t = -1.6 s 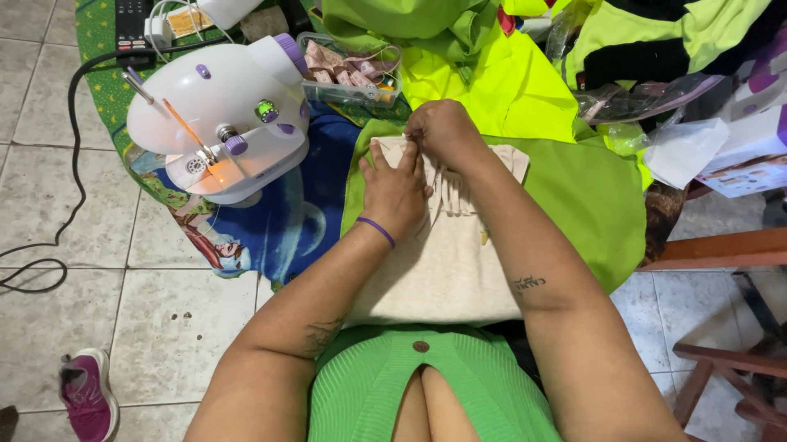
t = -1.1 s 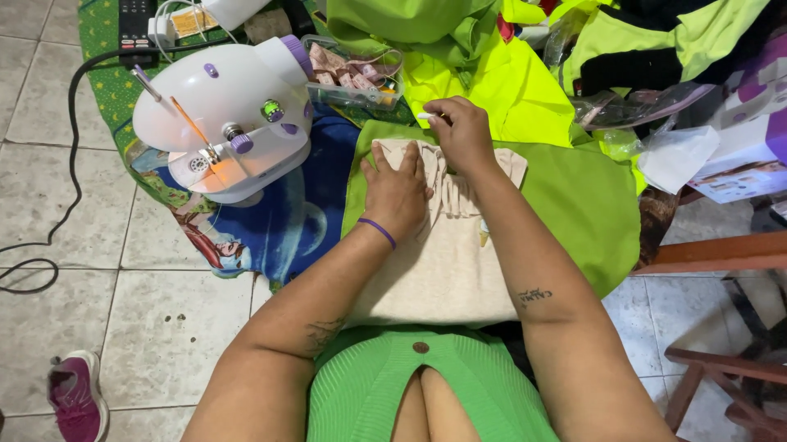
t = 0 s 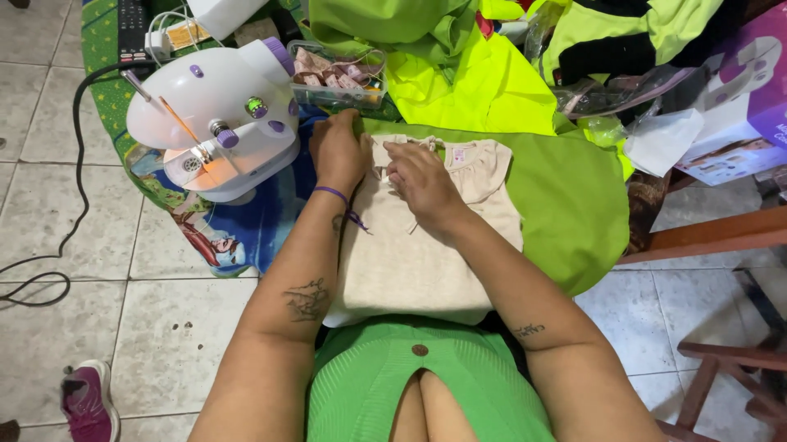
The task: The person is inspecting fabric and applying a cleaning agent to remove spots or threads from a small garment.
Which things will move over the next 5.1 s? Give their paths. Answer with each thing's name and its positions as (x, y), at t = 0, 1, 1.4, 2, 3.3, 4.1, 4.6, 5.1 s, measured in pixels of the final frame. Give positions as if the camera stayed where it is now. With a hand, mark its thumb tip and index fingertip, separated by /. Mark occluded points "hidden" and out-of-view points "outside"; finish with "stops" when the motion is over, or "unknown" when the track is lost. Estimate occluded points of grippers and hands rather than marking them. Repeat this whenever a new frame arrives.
white chalk stick: hidden hidden hidden (391, 167) (377, 154) (375, 157) stops
left hand: (365, 136)/(355, 116) (374, 157)/(374, 154) (370, 147)/(367, 140) (415, 234)/(401, 194) (340, 208)/(341, 194) (361, 205)/(357, 201) (345, 211)/(329, 199) (416, 245)/(386, 201)
right hand: (387, 175)/(391, 173) (384, 181)/(397, 185) (386, 182)/(395, 184) (399, 161)/(394, 162) (385, 152)/(384, 149) (383, 154)/(382, 152) (382, 154)/(380, 154) (377, 157)/(376, 156)

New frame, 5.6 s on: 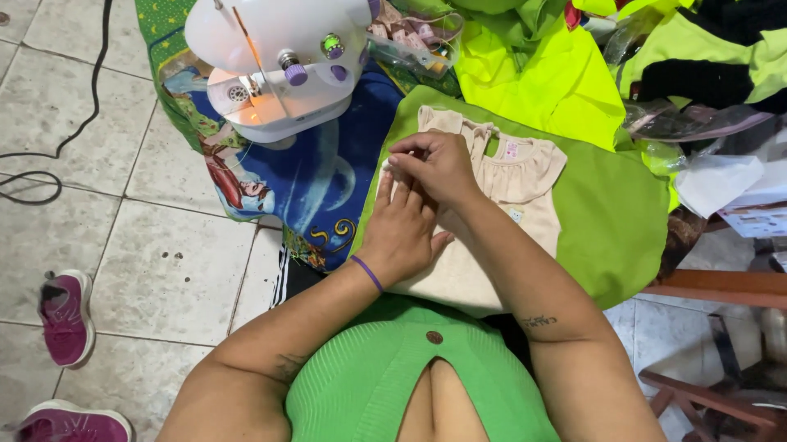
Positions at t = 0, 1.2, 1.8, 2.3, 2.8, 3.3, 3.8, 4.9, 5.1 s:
white chalk stick: (387, 163) (405, 150) (415, 131) (417, 120) (422, 103) (417, 90) (434, 130) (366, 253) (370, 236)
left hand: (456, 235)/(433, 187) (453, 233)/(437, 182) (453, 233)/(437, 182) (453, 234)/(438, 183) (451, 235)/(437, 180) (451, 235)/(437, 178) (455, 235)/(440, 184) (461, 258)/(437, 232) (460, 258)/(437, 233)
right hand: (388, 159)/(390, 149) (411, 144)/(406, 135) (423, 124)/(418, 115) (423, 116)/(418, 108) (425, 94)/(426, 92) (420, 79)/(422, 77) (437, 139)/(442, 120) (365, 253)/(359, 249) (376, 235)/(368, 228)

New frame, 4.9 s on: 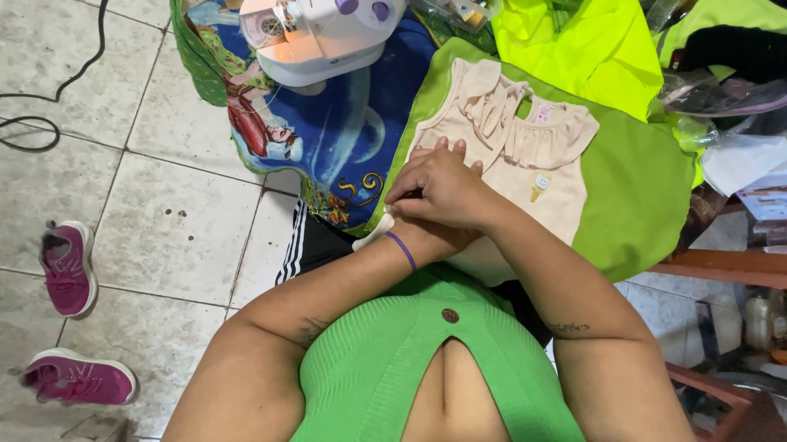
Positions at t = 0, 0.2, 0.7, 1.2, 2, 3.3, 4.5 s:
white chalk stick: (389, 207) (393, 191) (402, 176) (411, 145) (484, 110) (582, 207) (579, 282)
left hand: (485, 218)/(459, 193) (485, 217)/(459, 193) (498, 217)/(472, 181) (492, 229)/(476, 167) (488, 230)/(477, 162) (564, 258)/(577, 196) (569, 253)/(587, 195)
right hand: (388, 208)/(382, 203) (400, 190)/(392, 183) (406, 175)/(400, 170) (417, 139)/(409, 134) (492, 107)/(491, 104) (580, 217)/(579, 213) (577, 289)/(583, 289)

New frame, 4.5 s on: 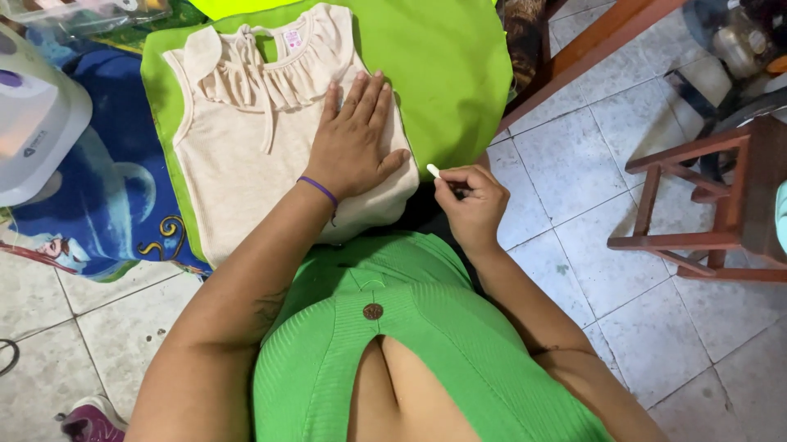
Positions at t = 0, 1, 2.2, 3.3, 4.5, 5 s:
small cream ruffled top: (289, 141) (289, 141) (289, 141) (280, 124) stops
white chalk stick: (434, 171) hidden (400, 119) (265, 26) outside outside
left hand: (411, 150)/(389, 85) (424, 157)/(420, 110) (303, 117)/(253, 62) (223, 48)/(210, 33) (226, 75)/(231, 67) (238, 70)/(222, 36)
right hand: (439, 177)/(441, 175) (415, 195)/(417, 199) (405, 122)/(404, 107) (265, 18)/(266, 22) outside outside

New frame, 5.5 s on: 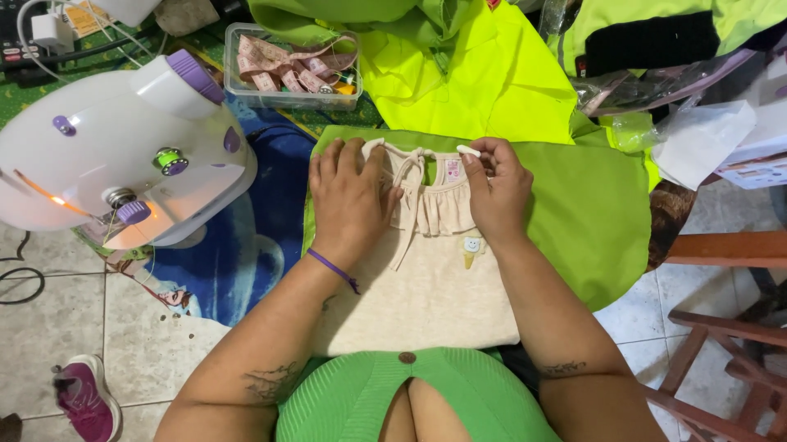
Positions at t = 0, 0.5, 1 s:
small cream ruffled top: (418, 252) (415, 255) (436, 316)
white chalk stick: (469, 151) (496, 144) (620, 253)
left hand: (397, 193)/(379, 150) (371, 164)/(352, 146) (467, 368)/(475, 368)
right hand: (472, 156)/(476, 149) (489, 140)/(502, 140) (618, 259)/(628, 255)

